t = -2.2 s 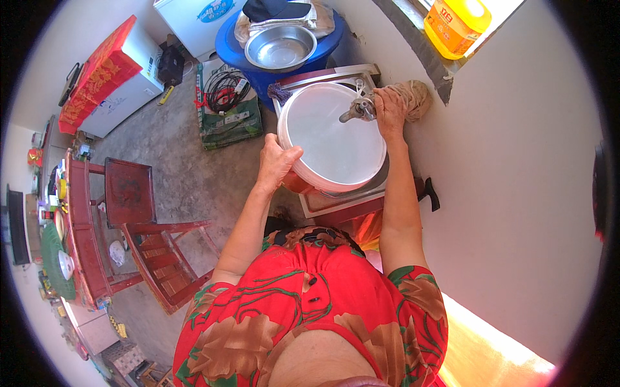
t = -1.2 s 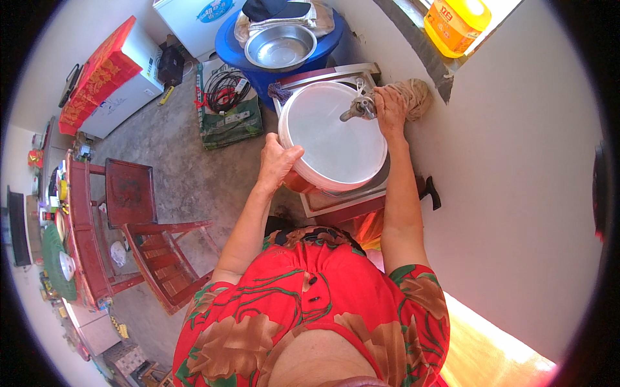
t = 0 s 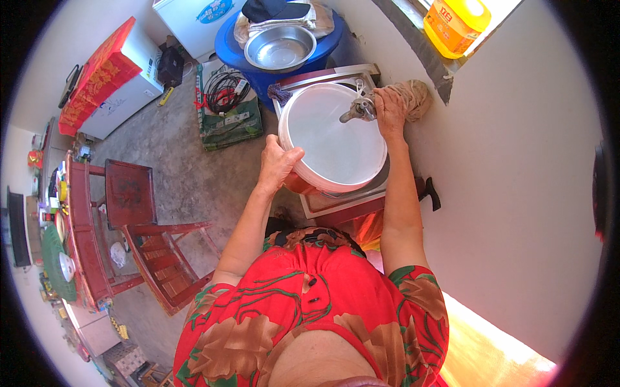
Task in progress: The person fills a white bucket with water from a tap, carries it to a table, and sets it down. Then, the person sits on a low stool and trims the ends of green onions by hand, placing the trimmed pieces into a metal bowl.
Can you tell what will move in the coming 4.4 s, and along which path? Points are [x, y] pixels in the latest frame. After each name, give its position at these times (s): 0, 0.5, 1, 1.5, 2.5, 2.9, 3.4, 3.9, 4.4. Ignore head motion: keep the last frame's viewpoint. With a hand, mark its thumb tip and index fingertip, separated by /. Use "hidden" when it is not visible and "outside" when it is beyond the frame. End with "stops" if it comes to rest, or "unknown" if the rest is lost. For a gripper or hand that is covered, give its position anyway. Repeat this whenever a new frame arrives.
right hand: [378, 98]/[378, 90] [377, 98]/[378, 90] [377, 98]/[379, 89] [371, 148]/[383, 136] [375, 155]/[384, 140] stops

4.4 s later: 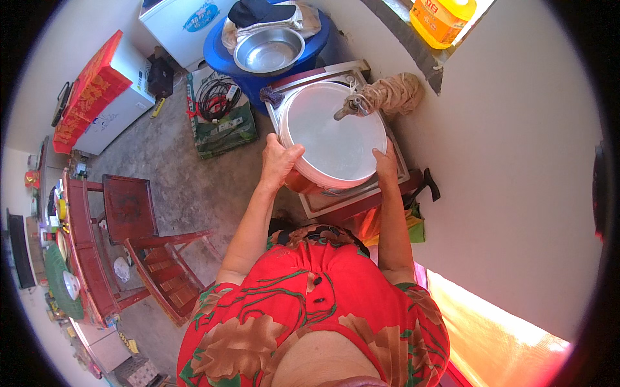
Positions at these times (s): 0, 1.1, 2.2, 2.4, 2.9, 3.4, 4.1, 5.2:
right hand: [374, 150]/[381, 136] [374, 150]/[382, 137] [375, 150]/[383, 137] [376, 150]/[383, 137] [375, 151]/[382, 138] [376, 150]/[380, 138] [377, 154]/[381, 139] [383, 163]/[386, 143]

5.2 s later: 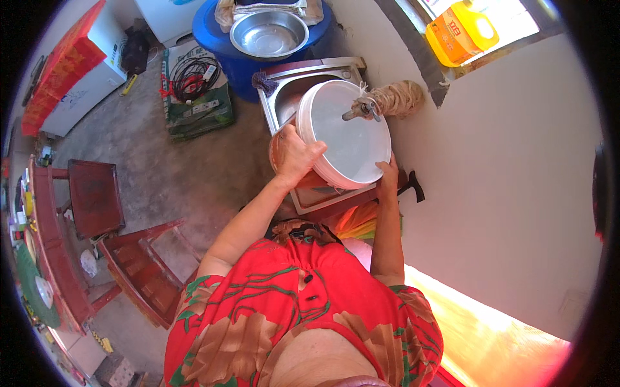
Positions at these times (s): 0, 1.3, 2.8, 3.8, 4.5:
left hand: [319, 144]/[298, 131] [313, 132]/[287, 125] [314, 131]/[298, 122] stops
right hand: [379, 165]/[381, 146] [378, 162]/[374, 139] [370, 124]/[366, 106] [382, 134]/[384, 131] [358, 120]/[357, 115]

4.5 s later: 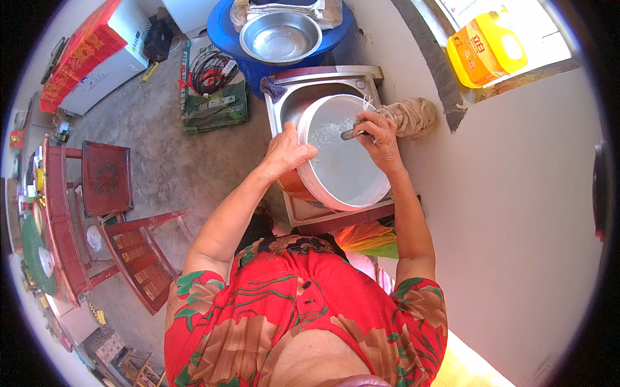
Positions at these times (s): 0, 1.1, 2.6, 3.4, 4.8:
white plastic bucket with orange label: [343, 153] [344, 154] [331, 159] [305, 170] [289, 179]
left hand: [310, 152]/[294, 137] [312, 154]/[294, 138] [264, 152]/[273, 164] [227, 162]/[234, 174] [210, 187]/[221, 195]
right hand: [360, 139]/[358, 134] [394, 164]/[391, 154] [375, 165]/[372, 153] [355, 175]/[349, 159] [338, 177]/[332, 165]

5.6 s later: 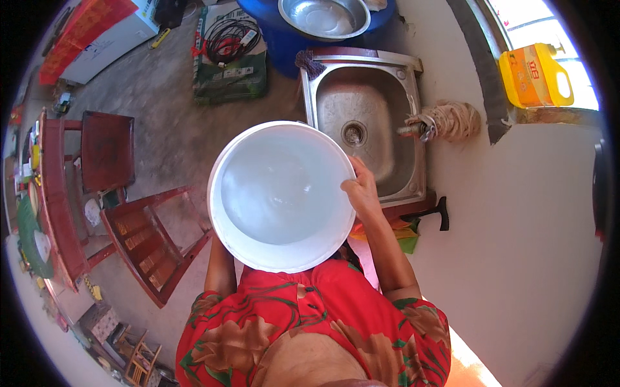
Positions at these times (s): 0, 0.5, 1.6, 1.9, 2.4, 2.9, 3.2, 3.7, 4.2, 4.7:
white plastic bucket with orange label: [282, 196] [283, 230] [267, 289] [257, 297] [222, 338] [209, 364] [204, 369] [196, 377] [194, 383] [188, 386]
left hand: [235, 181]/[251, 184] [233, 226]/[249, 222] [241, 302]/[250, 293] [246, 310]/[254, 299] [221, 345]/[228, 335] [226, 366]/[228, 362] [224, 371]/[227, 367] [216, 379]/[216, 374] [210, 384]/[211, 379] outside/[205, 384]
right hand: [347, 185]/[338, 161] [335, 206]/[319, 182] [278, 281]/[265, 271] [257, 298]/[245, 290] [212, 342]/[204, 335] [185, 364]/[182, 362] [181, 373]/[180, 371] [176, 379]/[176, 377] [175, 386]/[176, 384] outside

